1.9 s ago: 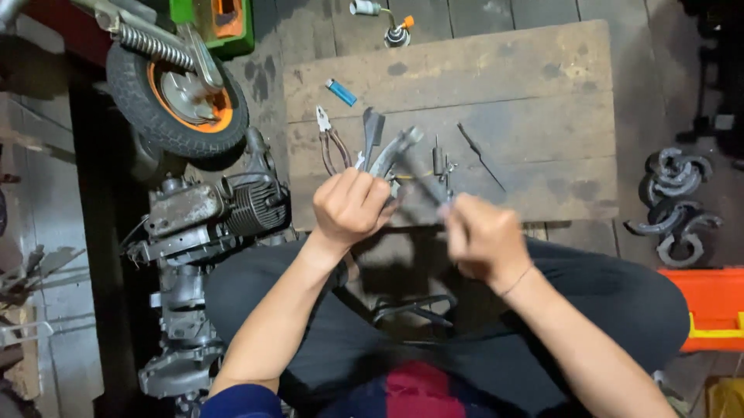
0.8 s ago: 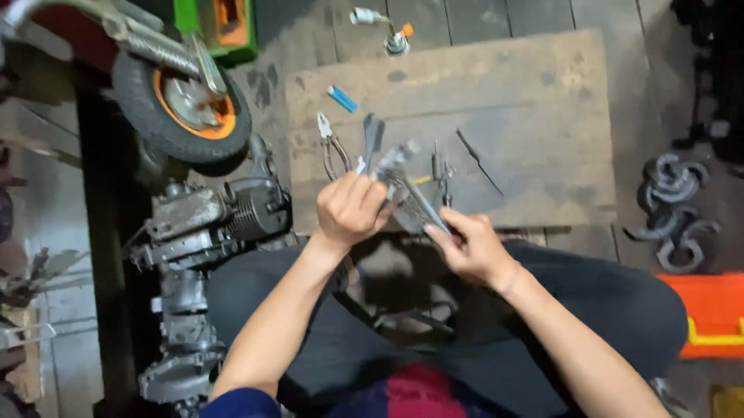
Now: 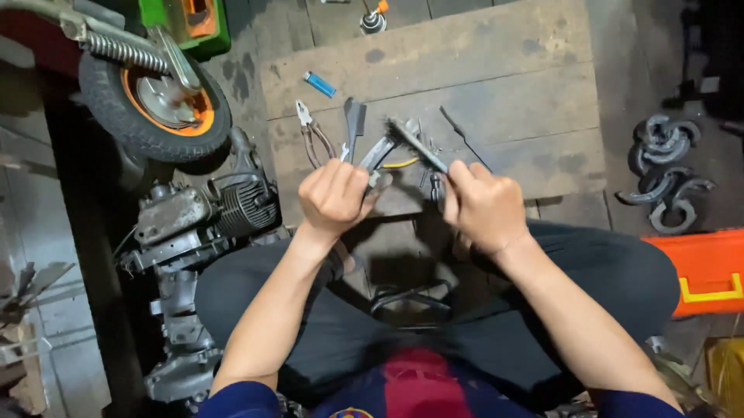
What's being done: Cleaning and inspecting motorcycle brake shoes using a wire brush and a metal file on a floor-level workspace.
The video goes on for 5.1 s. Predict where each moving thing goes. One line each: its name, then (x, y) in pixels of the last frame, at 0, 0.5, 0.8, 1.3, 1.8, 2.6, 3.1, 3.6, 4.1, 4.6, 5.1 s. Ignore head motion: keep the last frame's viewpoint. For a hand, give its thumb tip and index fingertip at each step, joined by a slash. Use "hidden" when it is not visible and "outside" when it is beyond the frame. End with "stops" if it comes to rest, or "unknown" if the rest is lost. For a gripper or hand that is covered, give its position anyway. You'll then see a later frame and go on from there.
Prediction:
curved grey metal brake shoe: (377, 153) (386, 150) (378, 156) (382, 166) (388, 180) (371, 162) (366, 156) (370, 154) (372, 151) (373, 150) (376, 160)
wire brush with red handle: (425, 153) (463, 158) (517, 134) (495, 141) (505, 140) (425, 184) (418, 178) (433, 164) (425, 156) (423, 155) (429, 164)
left hand: (384, 180)/(360, 185) (383, 187)/(353, 179) (379, 206)/(354, 192) (378, 215)/(365, 204) (349, 215)/(352, 202) (362, 204)/(350, 192) (377, 198)/(348, 184) (382, 196)/(354, 182) (392, 191)/(363, 181) (387, 185)/(357, 179) (386, 184)/(355, 185)
right hand: (451, 177)/(458, 190) (468, 181)/(489, 214) (500, 165)/(506, 200) (481, 168)/(491, 201) (493, 170)/(500, 205) (440, 207)/(464, 234) (436, 205)/(461, 221) (447, 189)/(466, 204) (450, 184)/(463, 198) (448, 184)/(464, 197) (445, 189)/(463, 210)

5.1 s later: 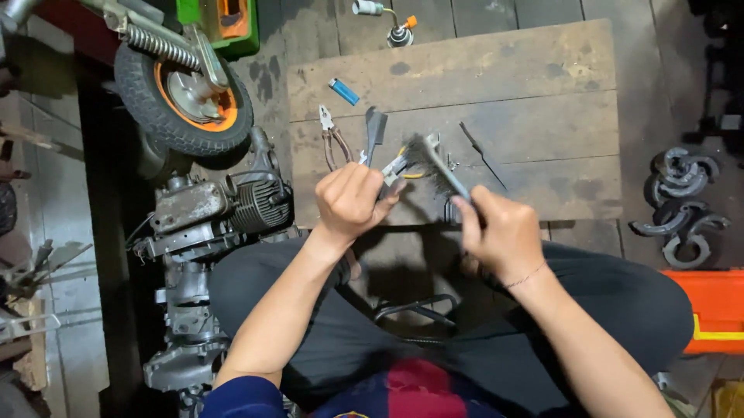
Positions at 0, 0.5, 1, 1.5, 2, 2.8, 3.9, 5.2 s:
curved grey metal brake shoe: (396, 166) (395, 173) (396, 167) (398, 181) (399, 180) (410, 204) (427, 190) (409, 177)
wire brush with red handle: (445, 174) (426, 187) (439, 172) (430, 193) (524, 142) (523, 147) (515, 151) (489, 139)
left hand: (405, 190)/(373, 190) (406, 197)/(375, 188) (402, 198)/(372, 188) (409, 195)/(379, 191) (377, 158)/(360, 184) (374, 225)/(370, 195) (431, 184)/(429, 172) (411, 178)/(402, 173)
right hand: (460, 200)/(476, 222) (447, 210)/(464, 226) (453, 203)/(472, 221) (448, 216)/(461, 241) (517, 171)/(530, 208) (516, 172)/(504, 205) (517, 173)/(498, 201) (499, 168)/(506, 189)

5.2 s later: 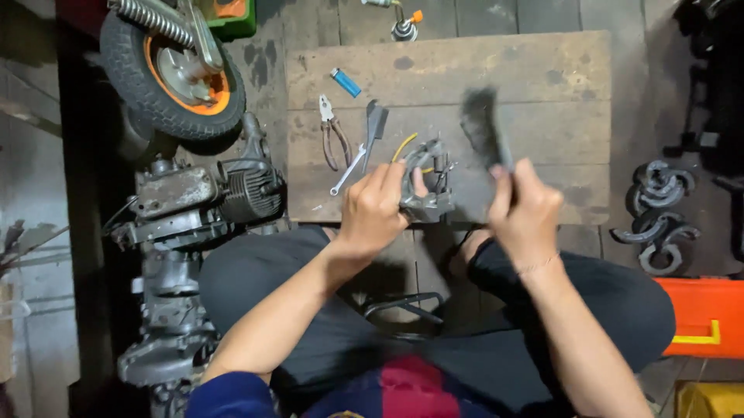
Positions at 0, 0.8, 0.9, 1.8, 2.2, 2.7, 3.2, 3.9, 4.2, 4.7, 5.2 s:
curved grey metal brake shoe: (413, 171) (414, 177) (413, 178) (413, 175) (413, 178) (412, 179) (401, 167) (399, 168) (400, 169) (389, 152) (388, 146)
wire brush with red handle: (491, 137) (491, 136) (448, 168) (470, 153) (465, 152) (464, 154) (477, 148) (468, 162) (478, 151) (491, 145) (491, 144)
left hand: (415, 172)/(406, 165) (417, 172)/(407, 163) (411, 176)/(404, 166) (409, 180)/(400, 174) (398, 186)/(399, 181) (400, 185)/(398, 179) (388, 177)/(388, 165) (384, 174)/(388, 160) (382, 178)/(390, 153) (395, 149)/(399, 137) (385, 141)/(395, 137)
right hand: (499, 167)/(504, 188) (499, 167)/(508, 190) (463, 190)/(482, 212) (478, 182)/(491, 203) (474, 179)/(489, 203) (474, 179)/(486, 203) (485, 177)/(498, 206) (475, 185)/(489, 212) (481, 178)/(497, 207) (497, 175)/(509, 205) (498, 175)/(510, 207)

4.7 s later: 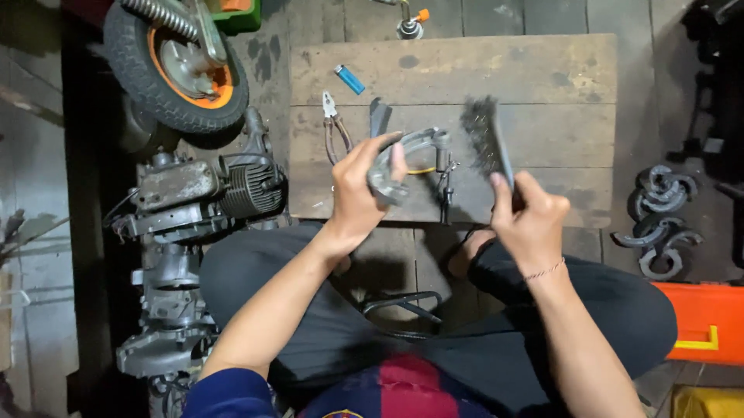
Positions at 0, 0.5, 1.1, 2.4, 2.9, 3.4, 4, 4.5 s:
curved grey metal brake shoe: (392, 151) (391, 144) (398, 147) (398, 151) (391, 149) (376, 152) (371, 150) (333, 142)
wire brush with red handle: (493, 146) (494, 145) (503, 146) (477, 165) (507, 144) (495, 148) (462, 156) (470, 146)
left hand: (397, 148)/(403, 136) (389, 140)/(398, 135) (394, 144)/(402, 141) (386, 145)/(397, 147) (378, 140)/(399, 142) (366, 133)/(387, 145) (365, 129)/(389, 139) (337, 115)/(357, 128)
right hand: (499, 176)/(510, 207) (500, 176)/(511, 209) (509, 180)/(514, 214) (489, 193)/(498, 222) (510, 175)/(516, 206) (512, 173)/(526, 204) (474, 172)/(502, 205) (487, 164)/(510, 183)

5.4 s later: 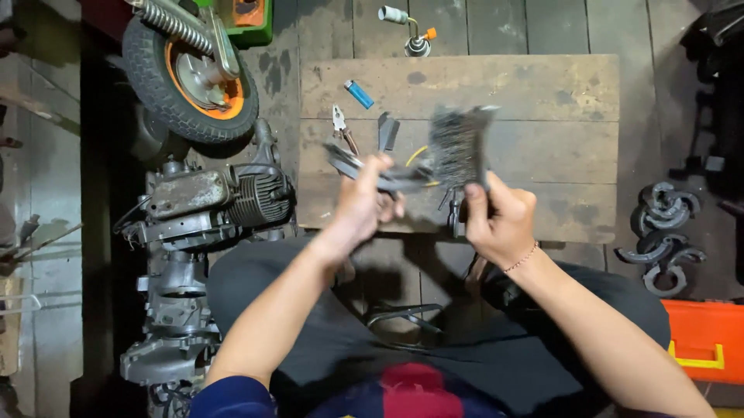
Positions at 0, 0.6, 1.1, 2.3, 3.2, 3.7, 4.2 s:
curved grey metal brake shoe: (378, 179) (384, 193) (364, 175) (360, 174) (384, 189) (381, 192) (383, 195)
wire brush with red handle: (467, 153) (472, 146) (454, 161) (450, 168) (471, 148) (469, 153) (463, 162)
left hand: (385, 160)/(389, 167) (393, 170)/(397, 183) (375, 155)/(378, 166) (370, 149)/(374, 166) (390, 166)/(391, 180) (387, 171)/(390, 184) (387, 174)/(393, 183)
right hand: (474, 178)/(472, 212) (474, 174)/(473, 212) (462, 187)/(468, 221) (458, 194)/(466, 231) (470, 178)/(475, 217) (485, 183)/(479, 228) (480, 189)/(483, 233)

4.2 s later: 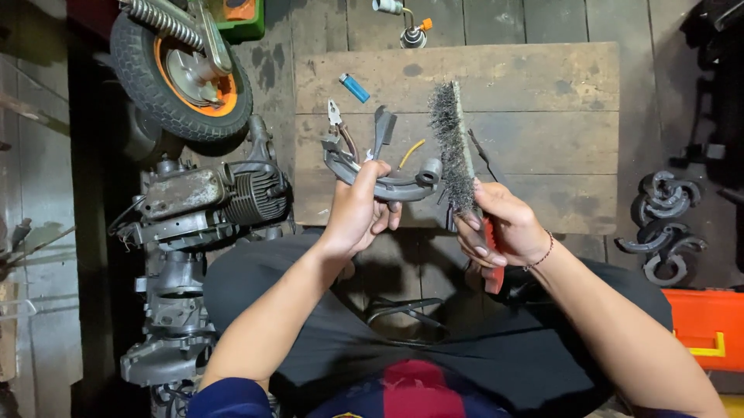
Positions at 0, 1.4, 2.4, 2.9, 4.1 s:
curved grey metal brake shoe: (379, 188) (378, 186) (362, 172) (378, 183) (372, 178)
wire brush with red handle: (460, 153) (472, 139) (454, 159) (478, 144) (466, 155)
left hand: (383, 166)/(389, 175) (380, 163)/(387, 178) (369, 147)/(374, 165) (387, 162)/(385, 174) (383, 155)/(386, 164)
right hand: (478, 181)/(481, 226) (474, 170)/(474, 209) (461, 185)/(464, 219) (479, 180)/(474, 212) (472, 187)/(472, 217)

